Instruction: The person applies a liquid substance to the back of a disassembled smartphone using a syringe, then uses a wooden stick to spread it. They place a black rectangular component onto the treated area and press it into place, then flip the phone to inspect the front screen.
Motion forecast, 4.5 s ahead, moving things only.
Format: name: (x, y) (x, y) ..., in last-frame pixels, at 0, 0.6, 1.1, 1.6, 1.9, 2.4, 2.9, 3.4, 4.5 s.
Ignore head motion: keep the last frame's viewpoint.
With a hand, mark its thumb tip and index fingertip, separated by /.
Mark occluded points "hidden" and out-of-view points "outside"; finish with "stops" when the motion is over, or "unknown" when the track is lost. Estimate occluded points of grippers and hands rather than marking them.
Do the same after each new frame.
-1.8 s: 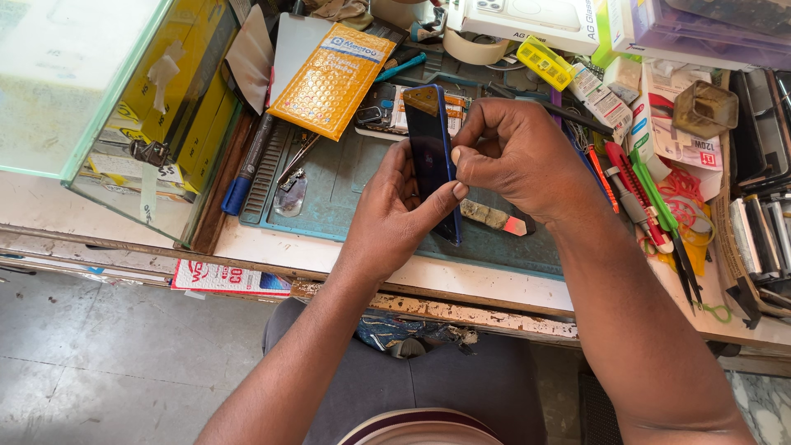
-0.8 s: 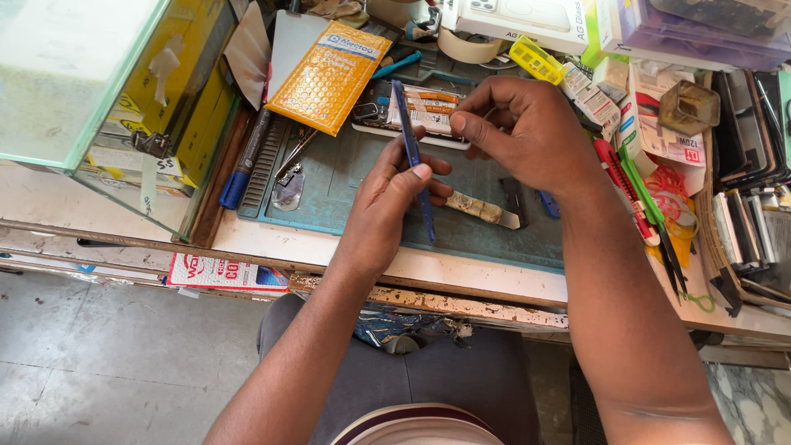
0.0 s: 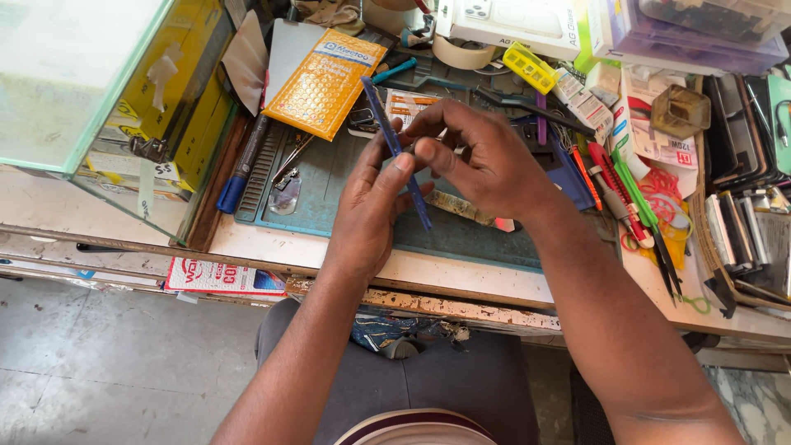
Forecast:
blue smartphone with back cover removed: (395, 151) (394, 151) (398, 137) (441, 130) (471, 111) (485, 93) (471, 95) (467, 91) (467, 86)
left hand: (401, 157)/(398, 121) (375, 150)/(414, 138) (405, 172)/(403, 126) (424, 178)/(417, 137) (431, 192)/(408, 112) (442, 138)/(442, 30) (434, 129)/(440, 27) (425, 130)/(443, 37) (439, 92)/(449, 43)
right hand: (419, 152)/(414, 131) (410, 184)/(417, 127) (421, 211)/(409, 118) (472, 178)/(438, 88) (496, 170)/(477, 76) (504, 153)/(486, 58) (491, 154)/(475, 59) (486, 150)/(477, 50) (480, 145)/(478, 48)

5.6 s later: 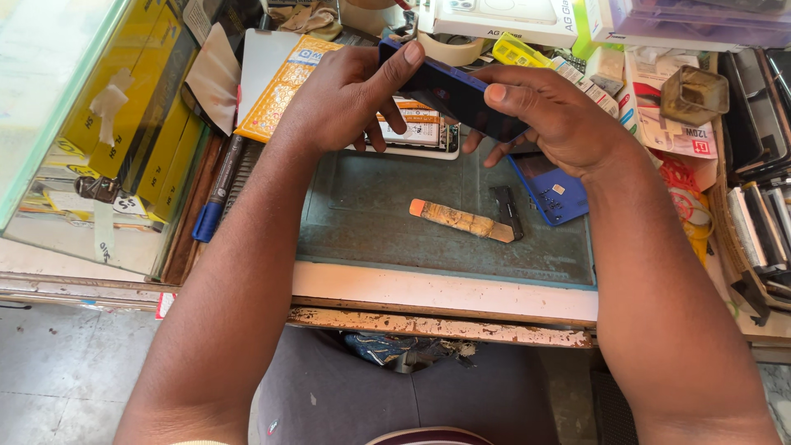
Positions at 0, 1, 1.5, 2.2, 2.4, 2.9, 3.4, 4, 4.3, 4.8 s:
blue smartphone with back cover removed: (451, 91) (444, 89) (449, 82) (449, 73) stops
left hand: (415, 53)/(404, 88) (441, 80)/(382, 101) (445, 92)/(384, 90) (443, 83)/(375, 88) (443, 81)/(382, 89) (443, 82)/(380, 87) (444, 82)/(380, 87) (441, 79)/(385, 90) (443, 83)/(388, 87) (443, 81)/(393, 65)
right hand: (495, 93)/(460, 87) (483, 127)/(457, 92) (491, 120)/(462, 95) (526, 69)/(488, 44) (532, 67)/(493, 44) (535, 68)/(491, 48) (535, 67)/(490, 50) (566, 39)/(487, 50) (564, 39)/(488, 44) (554, 44)/(489, 54)

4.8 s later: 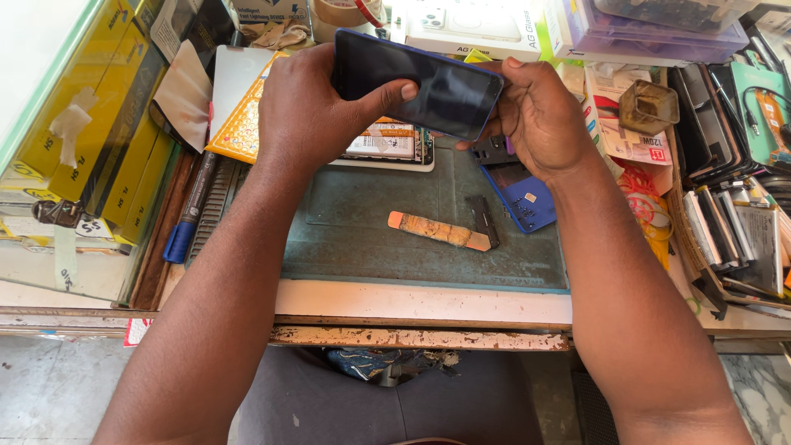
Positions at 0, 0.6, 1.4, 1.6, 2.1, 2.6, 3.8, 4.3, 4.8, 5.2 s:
blue smartphone with back cover removed: (418, 85) (417, 83) (414, 108) (416, 102) (423, 99) stops
left hand: (413, 94)/(364, 79) (411, 96)/(361, 73) (418, 129)/(380, 48) (411, 111)/(382, 27) (414, 151)/(394, 24) (412, 162)/(400, 26) (406, 155)/(389, 47) (404, 155)/(390, 48) (411, 168)/(391, 40) (409, 147)/(372, 80)
right hand: (516, 59)/(456, 68) (509, 67)/(452, 77) (456, 157)/(423, 90) (442, 170)/(434, 62) (436, 159)/(451, 37) (443, 157)/(436, 62) (437, 161)/(430, 71) (437, 161)/(431, 72) (441, 163)/(424, 77) (459, 130)/(423, 89)

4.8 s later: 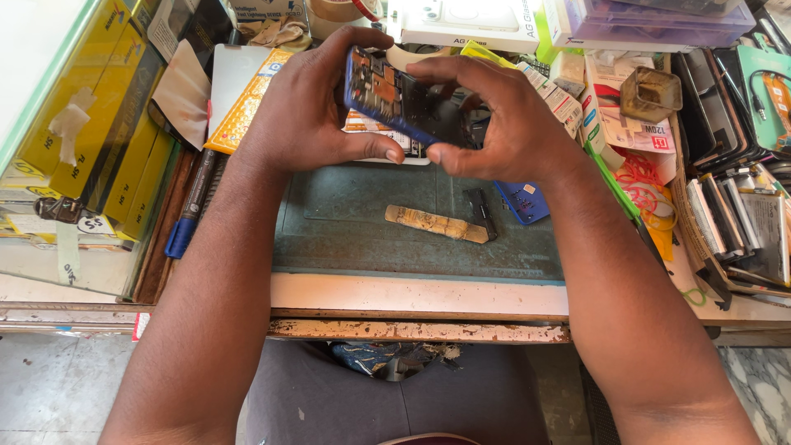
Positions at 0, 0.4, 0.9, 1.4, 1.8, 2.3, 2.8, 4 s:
blue smartphone with back cover removed: (413, 104) (417, 102) (429, 106) (412, 107) (407, 115) (421, 93) stops
left hand: (406, 165)/(383, 38) (405, 144)/(367, 79) (410, 133)/(369, 74) (409, 134)/(384, 60) (404, 131)/(392, 63) (398, 136)/(355, 5) (408, 130)/(384, 40) (419, 130)/(382, 22)
right hand: (436, 160)/(416, 74) (452, 126)/(417, 86) (456, 112)/(425, 94) (443, 132)/(413, 92) (441, 147)/(416, 95) (443, 145)/(430, 65) stops

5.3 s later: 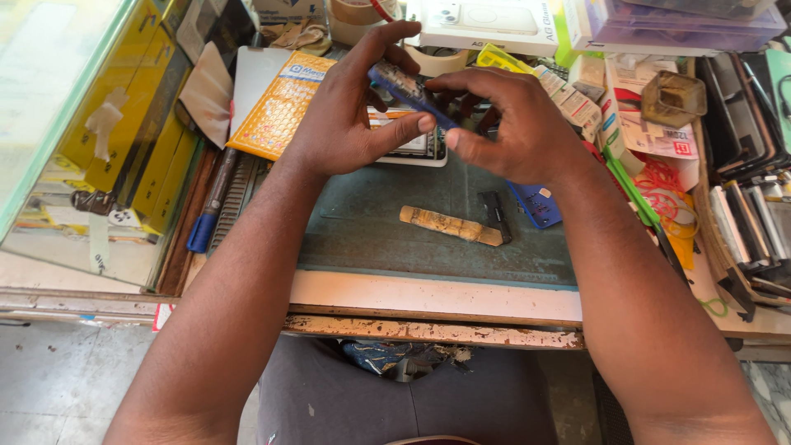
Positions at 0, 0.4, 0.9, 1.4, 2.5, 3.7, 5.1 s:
blue smartphone with back cover removed: (418, 99) (434, 99) (433, 101) (434, 101) (434, 96) stops
left hand: (432, 128)/(409, 33) (426, 119)/(401, 23) (424, 105)/(403, 28) (436, 103)/(402, 29) (420, 122)/(382, 5) (409, 90)/(411, 63) (379, 74)/(402, 61)
right hand: (452, 142)/(436, 86) (459, 116)/(436, 91) (460, 116)/(435, 95) (457, 120)/(435, 95) (446, 146)/(438, 75) (434, 153)/(441, 55) (437, 151)/(437, 58)

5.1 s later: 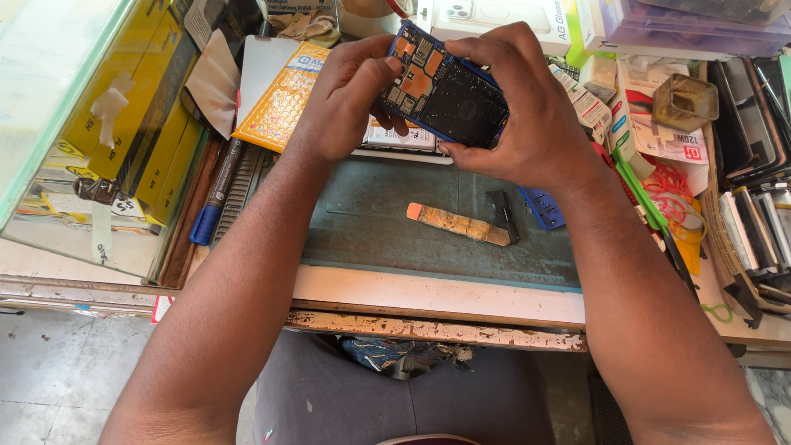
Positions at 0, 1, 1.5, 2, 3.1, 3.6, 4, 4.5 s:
blue smartphone with back cover removed: (445, 87) (440, 96) (440, 97) (440, 99) (449, 99) (456, 116) (450, 136) (452, 140)
left hand: (392, 65)/(415, 52) (391, 50)/(413, 66) (389, 47)/(412, 66) (396, 50)/(412, 59) (436, 159)/(439, 39) (440, 162)/(426, 71) (432, 177)/(430, 98) (429, 182)/(427, 102)
right hand: (447, 145)/(453, 50) (448, 155)/(447, 53) (447, 156)/(449, 53) (450, 157)/(449, 55) (463, 162)/(451, 58) (479, 168)/(448, 79) (475, 188)/(444, 103) (474, 190)/(445, 101)

